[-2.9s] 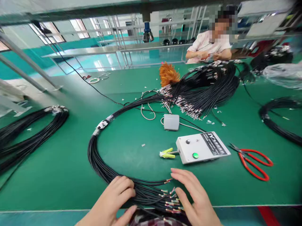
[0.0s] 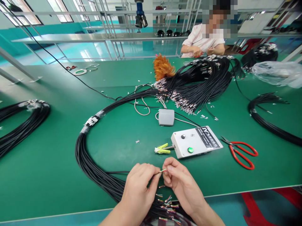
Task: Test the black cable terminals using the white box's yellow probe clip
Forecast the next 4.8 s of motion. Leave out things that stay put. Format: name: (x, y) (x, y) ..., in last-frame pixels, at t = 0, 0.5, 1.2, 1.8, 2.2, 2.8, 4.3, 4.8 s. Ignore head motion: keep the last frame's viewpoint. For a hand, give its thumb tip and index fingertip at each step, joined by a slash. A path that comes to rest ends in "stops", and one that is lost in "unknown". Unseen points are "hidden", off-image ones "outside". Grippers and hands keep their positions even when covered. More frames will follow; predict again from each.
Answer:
left hand: (159, 172)/(161, 180) (157, 171)/(160, 179) (158, 173)/(160, 178) (157, 176)/(160, 183) (157, 176)/(161, 182) (157, 176)/(161, 182) (159, 170)/(158, 174) (156, 171)/(159, 178)
right hand: (167, 167)/(166, 166) (167, 170)/(166, 171) (166, 171)/(165, 176) (167, 174)/(167, 175) (166, 176)/(166, 179) (166, 177)/(166, 180) (162, 174)/(163, 179) (166, 171)/(165, 176)

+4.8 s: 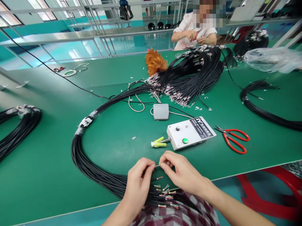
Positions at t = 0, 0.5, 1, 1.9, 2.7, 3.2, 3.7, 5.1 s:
black cable with stripped end: (152, 167) (148, 162) (142, 148) (145, 146) (138, 148) (118, 120) stops
black cable with stripped end: hidden hidden (151, 180) (151, 180) (151, 180) (151, 180) (150, 166) (145, 166)
left hand: (153, 164)/(156, 170) (151, 159)/(153, 167) (147, 144)/(147, 150) (149, 143)/(150, 148) (140, 153)/(136, 155) (132, 138)/(132, 138) (151, 167)/(155, 171) (148, 165)/(150, 172)
right hand: (162, 163)/(162, 168) (158, 158)/(162, 164) (160, 143)/(162, 145) (190, 140)/(187, 138) (184, 171)/(176, 172) (182, 167)/(175, 166) (159, 161)/(158, 163) (151, 164)/(152, 168)

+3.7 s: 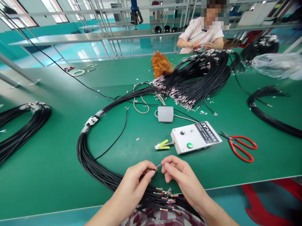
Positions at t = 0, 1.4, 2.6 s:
right hand: (163, 164)/(162, 166) (155, 167)/(156, 171) (155, 171)/(157, 169)

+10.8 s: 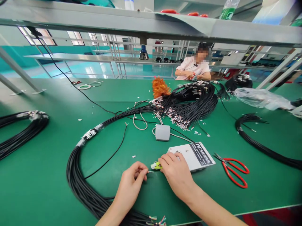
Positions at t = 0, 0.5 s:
black cable with stripped end: (145, 173) (148, 167)

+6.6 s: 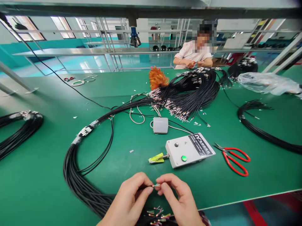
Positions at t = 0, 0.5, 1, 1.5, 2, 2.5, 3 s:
black cable with stripped end: (150, 186) (150, 186) (146, 187) (145, 184) (146, 181) (144, 180) (143, 164)
left hand: (150, 186)/(151, 195) (147, 186)/(149, 195) (147, 186)/(148, 197) (155, 184)/(155, 185) (149, 178)/(147, 186) (150, 175)/(146, 183) (147, 159)/(142, 165)
right hand: (162, 182)/(156, 183) (159, 179)/(159, 184) (158, 182)/(156, 187) (149, 183)/(151, 189) (155, 181)/(153, 185) (157, 173)/(156, 175) (160, 157)/(161, 159)

